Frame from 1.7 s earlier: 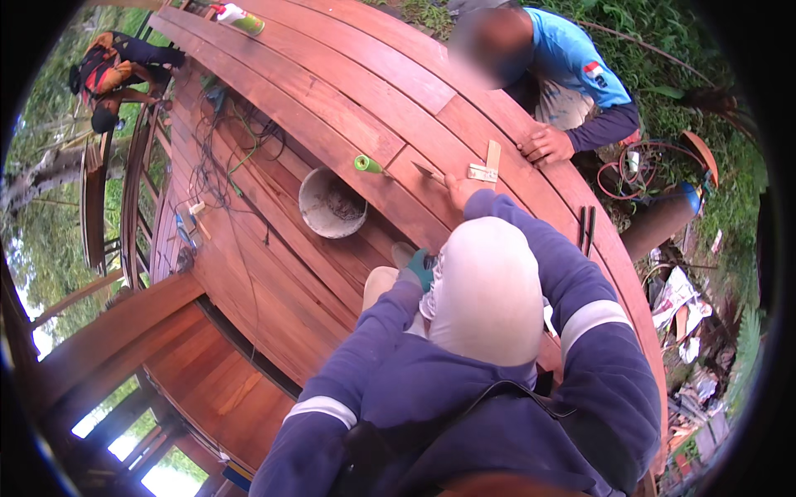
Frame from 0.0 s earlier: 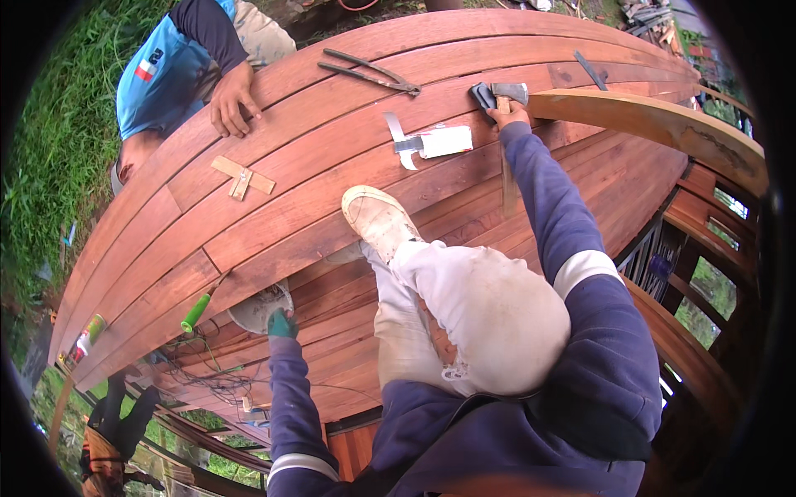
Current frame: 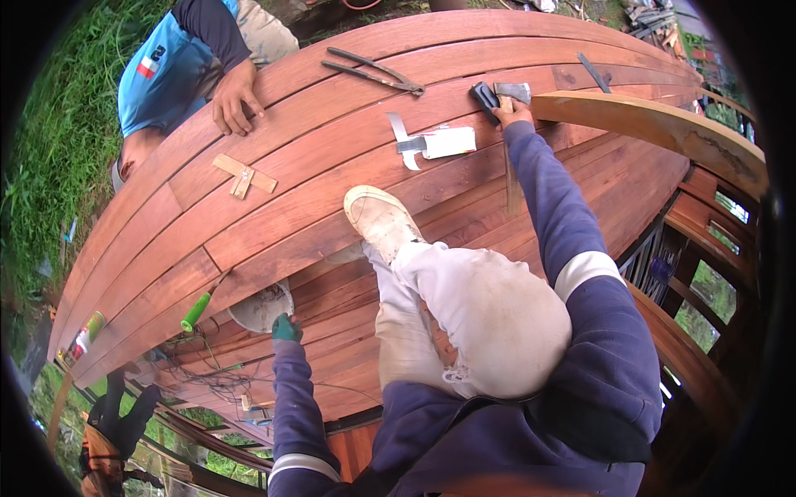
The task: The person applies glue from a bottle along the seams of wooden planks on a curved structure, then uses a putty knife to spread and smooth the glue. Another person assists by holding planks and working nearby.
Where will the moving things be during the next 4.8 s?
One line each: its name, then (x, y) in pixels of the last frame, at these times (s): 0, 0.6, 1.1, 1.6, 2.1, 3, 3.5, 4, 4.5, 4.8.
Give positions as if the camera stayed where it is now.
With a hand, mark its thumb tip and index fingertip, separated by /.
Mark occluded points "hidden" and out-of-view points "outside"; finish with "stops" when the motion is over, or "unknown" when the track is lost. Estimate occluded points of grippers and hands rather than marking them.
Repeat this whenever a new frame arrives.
left hand: (282, 313)/(287, 313) (313, 297)/(315, 295) (230, 318)/(236, 309) (194, 275)/(196, 278) (216, 283)/(214, 274) (216, 287)/(215, 285) (213, 291)/(212, 288) (212, 293)/(216, 290) (215, 286)/(219, 278) (223, 278)/(222, 270)
right hand: (495, 111)/(504, 104) (506, 101)/(510, 79) (496, 103)/(509, 81) (387, 117)/(377, 89) (346, 160)/(312, 105) (345, 165)/(318, 112) (332, 167)/(309, 117) (342, 171)/(315, 118) (349, 162)/(322, 108) (349, 156)/(320, 105)

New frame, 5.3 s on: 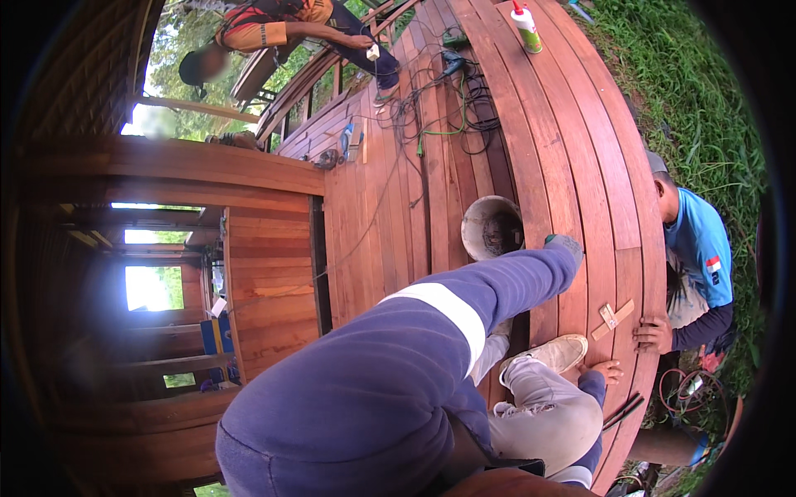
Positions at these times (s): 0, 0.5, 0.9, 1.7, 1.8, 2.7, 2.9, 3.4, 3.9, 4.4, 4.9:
green-handled chisel / putty knife: hidden hidden hidden hidden hidden hidden hidden hidden (553, 241) (549, 207) (521, 293)
left hand: (563, 265)/(567, 257) (561, 258)/(561, 257) (567, 256)/(565, 253) (564, 257)/(566, 252) (565, 257)/(567, 253) (564, 260)/(568, 255) (566, 258)/(568, 253) (559, 254)/(556, 245) (551, 237)/(546, 222) (551, 195)/(544, 192) (503, 301)/(507, 291)

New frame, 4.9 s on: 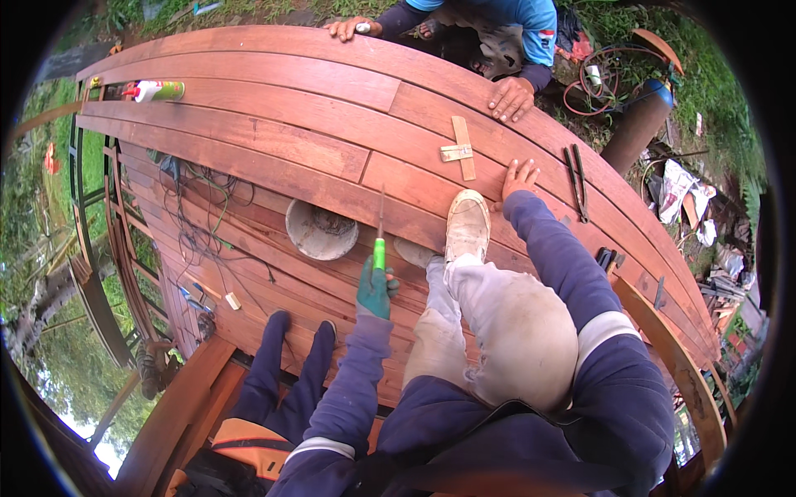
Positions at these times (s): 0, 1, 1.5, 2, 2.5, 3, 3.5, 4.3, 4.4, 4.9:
green-handled chisel / putty knife: (379, 241) (438, 211) (480, 196) (475, 189) (451, 131) (451, 108) (447, 110) (448, 105) stops
left hand: (376, 266)/(372, 253) (451, 238)/(457, 244) (410, 271)/(404, 270) (362, 270)/(358, 270) (330, 117)/(307, 105) (321, 99)/(298, 87) (326, 102)/(302, 89) stops
right hand: (495, 211)/(517, 160) (462, 209)/(461, 199) (488, 223)/(493, 212) (481, 214)/(485, 198) (465, 150)/(463, 135) (471, 124)/(461, 104) (474, 128)/(460, 107) (473, 120)/(461, 102) stops

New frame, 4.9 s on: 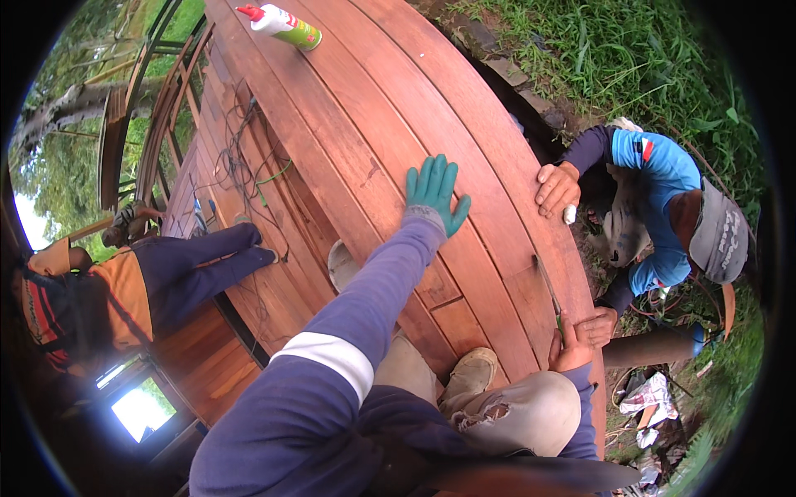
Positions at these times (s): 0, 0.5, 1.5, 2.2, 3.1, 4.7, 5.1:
green-handled chisel / putty knife: (555, 303) (556, 301) (568, 294) (565, 290) (507, 323) hidden (506, 379)
white and green glue bottle with red nozzle: (285, 26) (285, 26) (285, 26) (285, 26) (285, 26) (406, 180) (496, 288)
left hand: (465, 199)/(452, 165) (466, 199)/(461, 167) (466, 202)/(460, 171) (466, 205)/(459, 173) (469, 202)/(464, 172) (325, 155)/(297, 168) (324, 143)/(294, 158)
right hand: (559, 332)/(566, 310) (557, 332)/(563, 311) (574, 322)/(574, 306) (572, 316)/(574, 302) (510, 346)/(517, 343) (414, 205)/(428, 169) (490, 305)/(514, 273)

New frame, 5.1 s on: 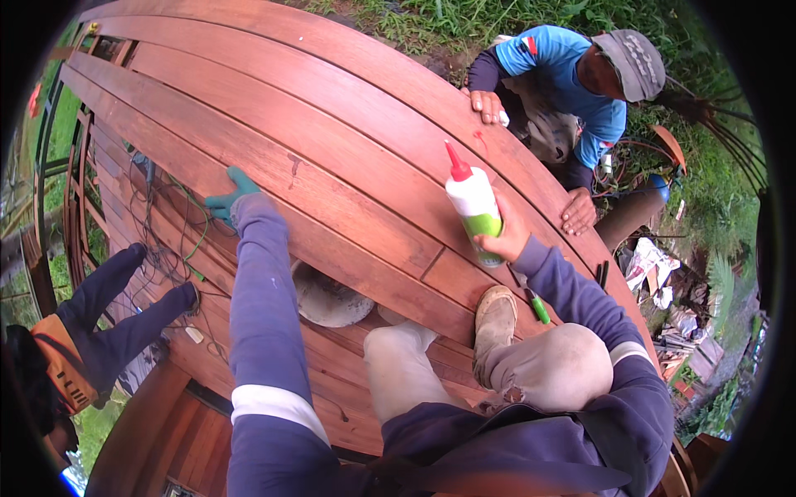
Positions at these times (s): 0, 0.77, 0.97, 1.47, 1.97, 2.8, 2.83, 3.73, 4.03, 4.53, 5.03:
white and green glue bottle with red nozzle: (475, 211) (535, 322) (534, 320) (539, 313) (532, 289) (520, 270) (521, 269) (509, 299) (456, 305) (464, 327) (515, 321)
left hand: (232, 171)/(208, 203) (387, 370)/(384, 366) (371, 357)/(370, 354) (382, 373)/(379, 369) (343, 284)/(347, 283) (363, 299)/(364, 294) (364, 309)/(364, 305) (392, 328)/(389, 312) (449, 277)/(451, 255) (421, 324)/(424, 296) (262, 212)/(275, 213)
right hand: (476, 236)/(480, 195) (516, 336)/(529, 309) (510, 337)/(524, 312) (497, 342)/(514, 316) (515, 310)/(532, 285) (515, 293)/(528, 266) (517, 292)/(530, 266) (508, 320)/(519, 280) (470, 333)/(476, 278) (499, 348)/(484, 304) (534, 355)/(537, 305)

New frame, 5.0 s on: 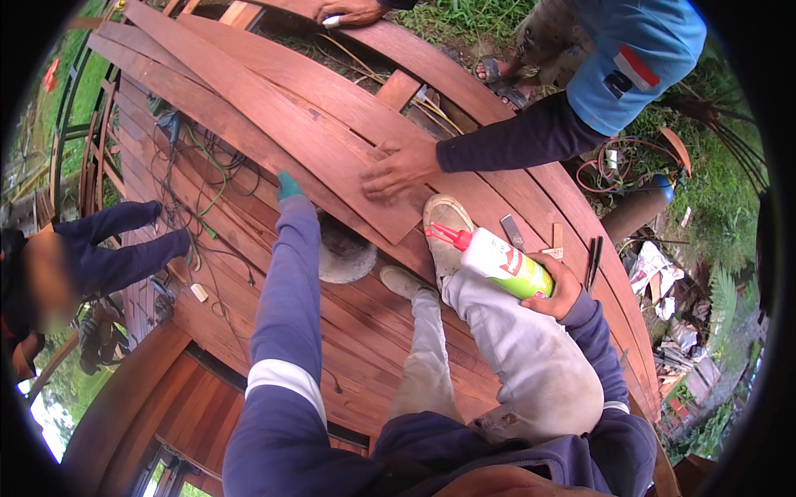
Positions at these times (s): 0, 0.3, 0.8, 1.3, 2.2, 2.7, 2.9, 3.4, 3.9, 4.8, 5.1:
white and green glue bottle with red nozzle: (504, 265) (528, 217) (518, 151) (488, 110) (491, 98) (486, 96) (485, 99) (475, 106) (469, 114) (486, 101) (489, 98)
left hand: (279, 168)/(291, 173) (283, 165)/(288, 184) (289, 164)/(284, 179) (281, 166)/(292, 182) (296, 169)/(284, 181) unknown
right hand: (523, 305)/(527, 256) (546, 251)/(560, 216) (543, 170)/(545, 132) (476, 127)/(491, 82) (479, 99)/(492, 62) (476, 98)/(483, 57) (474, 99)/(482, 58) (466, 109)/(472, 70) (461, 117)/(470, 78) (477, 101)/(486, 63) (481, 98)/(492, 58)

